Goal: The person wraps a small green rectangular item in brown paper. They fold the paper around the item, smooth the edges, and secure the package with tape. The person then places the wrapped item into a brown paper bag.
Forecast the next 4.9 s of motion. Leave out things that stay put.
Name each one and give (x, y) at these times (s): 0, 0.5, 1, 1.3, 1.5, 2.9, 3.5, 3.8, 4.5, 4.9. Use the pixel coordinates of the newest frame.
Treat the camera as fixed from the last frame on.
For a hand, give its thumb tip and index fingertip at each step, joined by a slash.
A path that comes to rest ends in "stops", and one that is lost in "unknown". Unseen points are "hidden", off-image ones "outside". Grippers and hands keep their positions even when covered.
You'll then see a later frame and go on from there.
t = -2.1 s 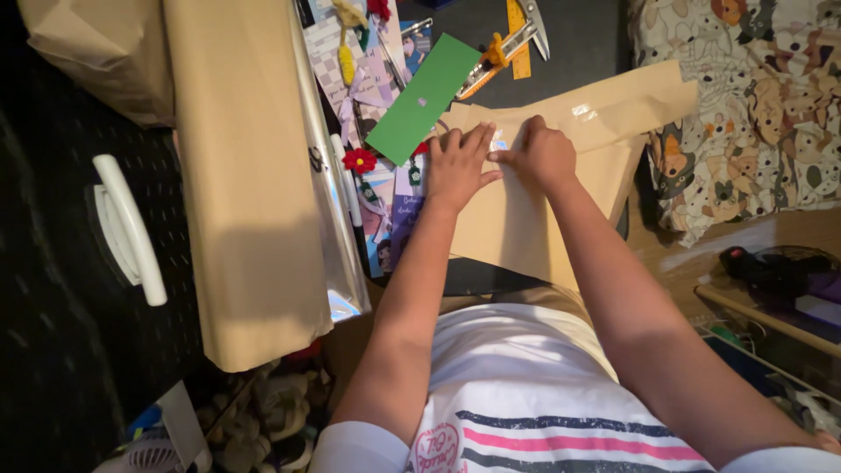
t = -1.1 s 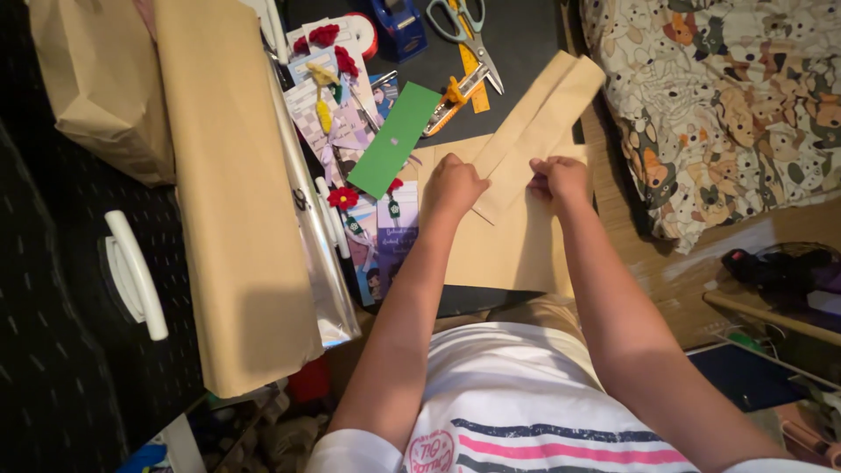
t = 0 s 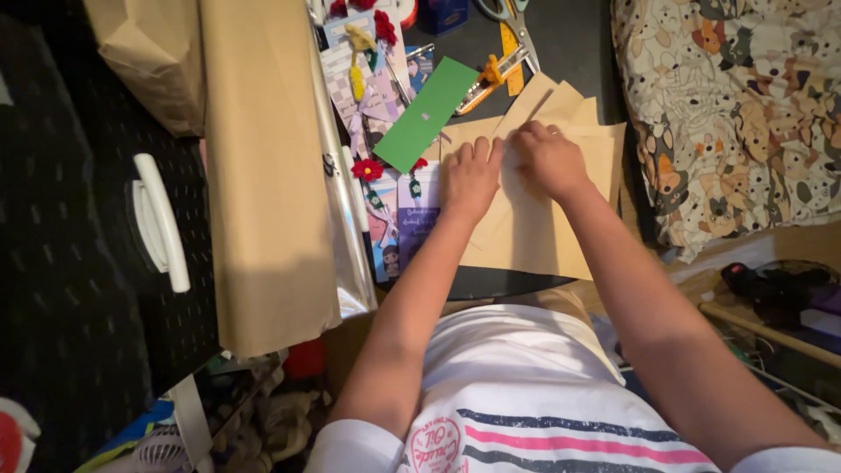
folded brown paper sleeve: (513, 164) (511, 173) (513, 176) (514, 169) (511, 168) (547, 165) (569, 112) (520, 116) (497, 116) (501, 144)
green card with orange flower: (426, 114) (426, 114) (426, 114) (426, 114) (426, 114) (638, 88) (658, 92) (572, 96) (588, 92) (604, 109)
left hand: (492, 176)/(493, 141) (504, 197)/(498, 155) (506, 197)/(501, 155) (515, 210)/(510, 177) (518, 211)/(510, 169) (569, 131)/(566, 99) (558, 100)/(558, 95) (537, 92)/(540, 87) (491, 99)/(476, 80) (498, 102)/(478, 59)
right hand: (526, 167)/(521, 140) (511, 154)/(519, 147) (524, 156)/(526, 152) (524, 162)/(529, 149) (521, 165)/(522, 152) (638, 102)/(631, 94) (663, 102)/(654, 88) (583, 108)/(575, 98) (596, 101)/(590, 75) (617, 102)/(609, 95)

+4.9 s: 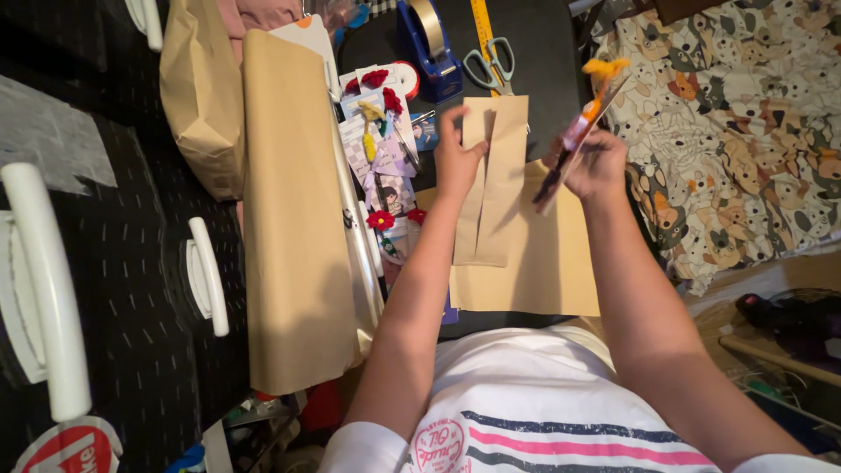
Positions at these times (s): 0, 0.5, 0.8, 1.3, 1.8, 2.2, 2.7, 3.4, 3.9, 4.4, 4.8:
folded brown paper sleeve: (493, 181) (497, 193) (493, 191) (485, 198) (485, 214) (484, 217) (469, 210) (479, 225) (485, 214) (500, 207) (503, 218)
green card with orange flower: (580, 142) (604, 44) (574, 30) (548, 56) (527, 85) (521, 98) (534, 97) (530, 121) (527, 123) (517, 125) (513, 133)
left hand: (486, 145)/(464, 110) (493, 154)/(485, 129) (480, 157)/(479, 126) (469, 155)/(471, 126) (505, 158)/(483, 126) (506, 161)/(498, 145) (518, 165)/(499, 124) (495, 163)/(495, 151) (505, 147)/(499, 136) (507, 127)/(504, 130) (508, 138)/(498, 134)
right hand: (590, 135)/(583, 130) (615, 39)/(625, 25) (585, 29)/(599, 7) (553, 58)/(561, 24) (536, 95)/(532, 74) (528, 123)/(523, 112) (541, 75)/(550, 50) (546, 117)/(549, 80) (543, 116)/(533, 101) (527, 125)/(524, 102) (533, 135)/(534, 138)

